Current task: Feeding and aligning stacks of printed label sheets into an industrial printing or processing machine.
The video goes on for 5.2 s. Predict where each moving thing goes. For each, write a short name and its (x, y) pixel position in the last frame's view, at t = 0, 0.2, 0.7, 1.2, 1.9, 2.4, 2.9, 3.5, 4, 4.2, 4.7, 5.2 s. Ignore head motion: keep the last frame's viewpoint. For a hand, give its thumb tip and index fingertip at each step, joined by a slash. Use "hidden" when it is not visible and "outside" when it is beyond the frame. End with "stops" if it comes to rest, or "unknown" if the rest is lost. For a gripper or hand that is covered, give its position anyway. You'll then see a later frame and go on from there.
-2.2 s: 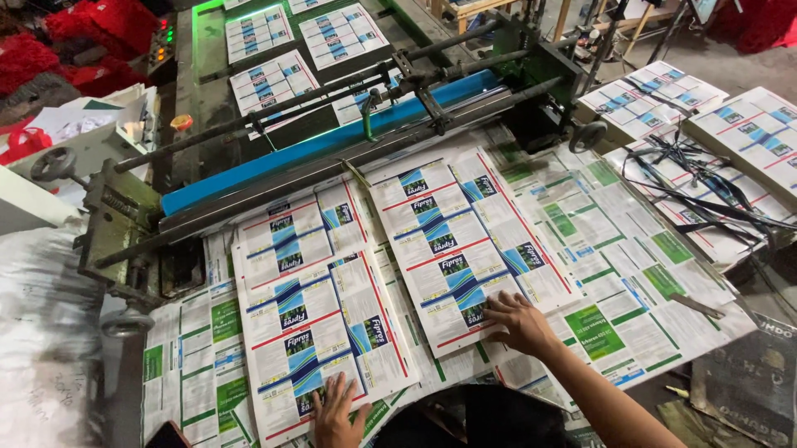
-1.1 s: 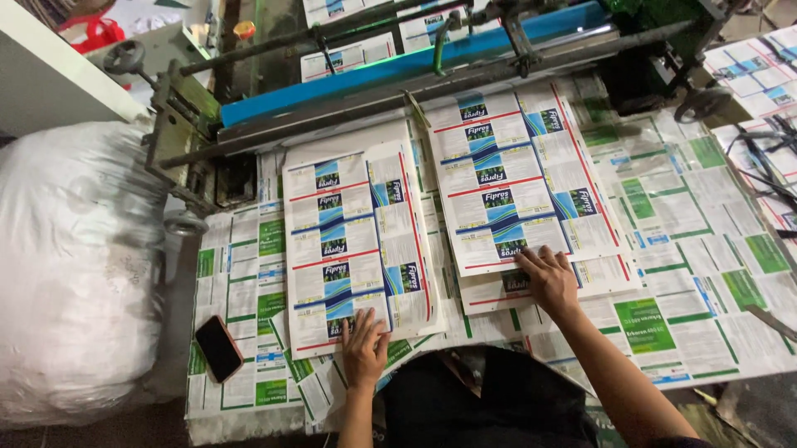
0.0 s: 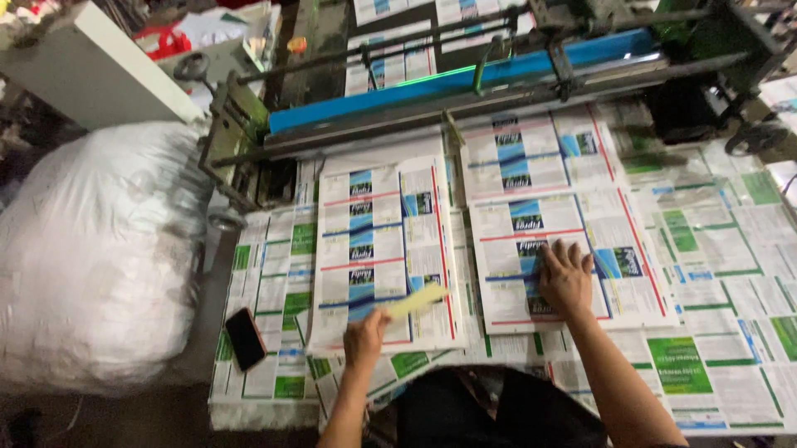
printed label sheet: (380, 255) (366, 244) (367, 243) (354, 203) (360, 66) stops
printed label sheet: (567, 259) (567, 259) (567, 259) (567, 259) (567, 259) (567, 259) (536, 238) (551, 245) (553, 205) (559, 199) (485, 45) (485, 45)
printed label sheet: hidden hidden hidden (367, 315) (367, 315) (367, 315) (367, 315) (367, 315) (367, 315) (367, 315) (367, 278) (349, 271)
left hand: (385, 316)/(386, 312) (381, 304)/(384, 301) (393, 324)/(405, 316) (393, 280)/(403, 273) (402, 331)/(402, 319) (424, 364)/(411, 350) (411, 355)/(403, 343) (405, 353)/(403, 344) (405, 352)/(405, 342) (406, 354)/(406, 345) (405, 351)/(405, 348) (394, 333)/(396, 324)

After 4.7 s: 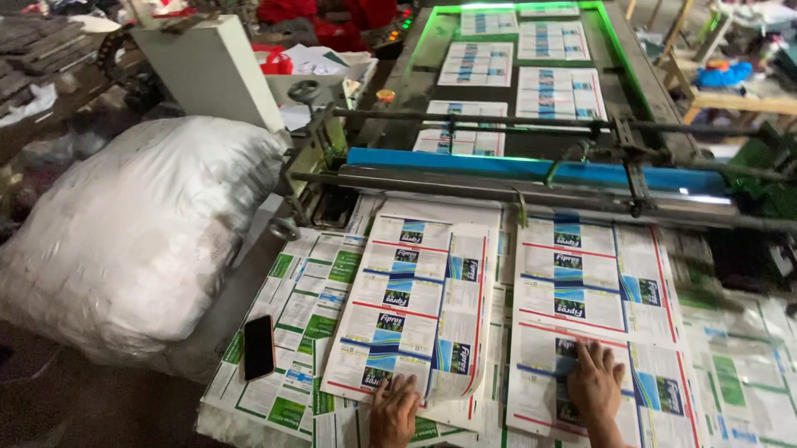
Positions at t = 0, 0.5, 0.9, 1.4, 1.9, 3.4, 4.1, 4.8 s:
printed label sheet: (408, 311) (404, 295) (421, 292) (428, 289) (433, 257) (471, 137) stops
printed label sheet: (598, 386) (598, 386) (598, 386) (598, 386) (598, 386) (621, 316) (611, 317) (595, 290)
left hand: (417, 397)/(416, 394) (418, 371)/(423, 363) (422, 383)/(433, 373) (423, 381)/(434, 376) (429, 330)/(441, 322) (425, 404)/(426, 386) (430, 410)/(429, 388) (426, 416)/(427, 395)
right hand: (577, 371)/(579, 339) (580, 366)/(579, 342) (581, 365)/(580, 342) (580, 365)/(580, 340) (581, 362)/(581, 340) (614, 392)/(607, 384) (588, 413)/(573, 393) (577, 372)/(568, 340)

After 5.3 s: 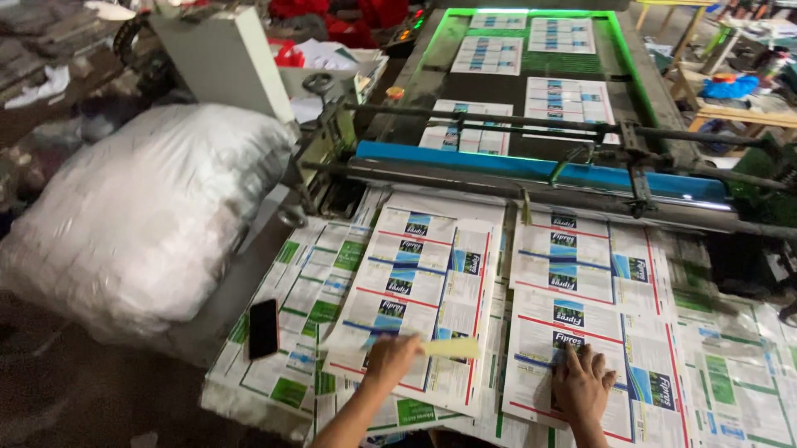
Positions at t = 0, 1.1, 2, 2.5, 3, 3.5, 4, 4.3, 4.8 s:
printed label sheet: (411, 292) (414, 273) (482, 138) stops
printed label sheet: (592, 367) (592, 367) (592, 367) (652, 340) (663, 323) (634, 322) (621, 292) (618, 280) (621, 145)
printed label sheet: hidden (452, 305) (452, 305) (452, 305) (452, 305) (452, 305) (452, 305) (454, 292) (435, 288)
left hand: (416, 343)/(416, 348) (418, 354)/(425, 348) (424, 372)/(428, 353) (416, 401)/(418, 369) (408, 382)/(406, 382) (417, 386)/(416, 382) (418, 385)/(416, 382) (416, 386)/(414, 383) (419, 363)/(411, 360)
right hand: (559, 361)/(570, 340) (556, 361)/(567, 342) (565, 392)/(568, 368) (561, 437)/(566, 392) (593, 390)/(586, 387) (588, 421)/(572, 405) (584, 382)/(573, 359) (582, 374)/(575, 343) (588, 364)/(583, 346)

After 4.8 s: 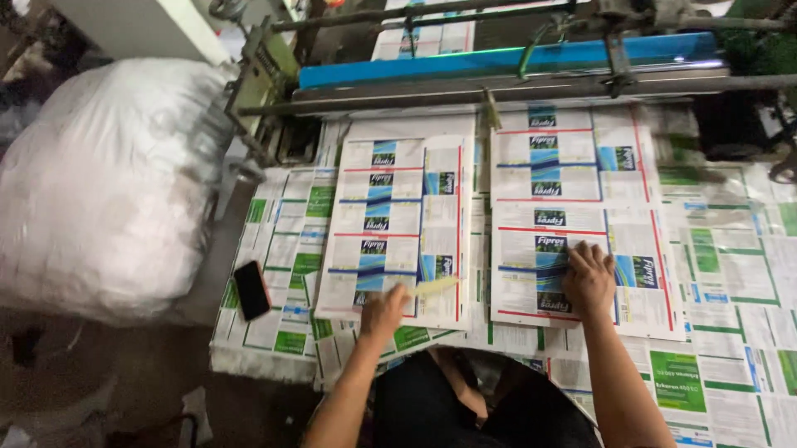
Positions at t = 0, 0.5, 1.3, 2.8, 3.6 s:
printed label sheet: (392, 230) (397, 218) (413, 189) (414, 135) (414, 135)
printed label sheet: (583, 268) (583, 268) (583, 268) (603, 224) (583, 211)
left hand: (408, 297)/(400, 296) (410, 305)/(418, 298) (415, 253)/(425, 247) (409, 312)/(406, 311) (415, 327)/(408, 326)
right hand: (574, 262)/(567, 246) (575, 263)/(570, 246) (574, 277)/(574, 255) (581, 307)/(562, 293) (562, 288)/(554, 265)

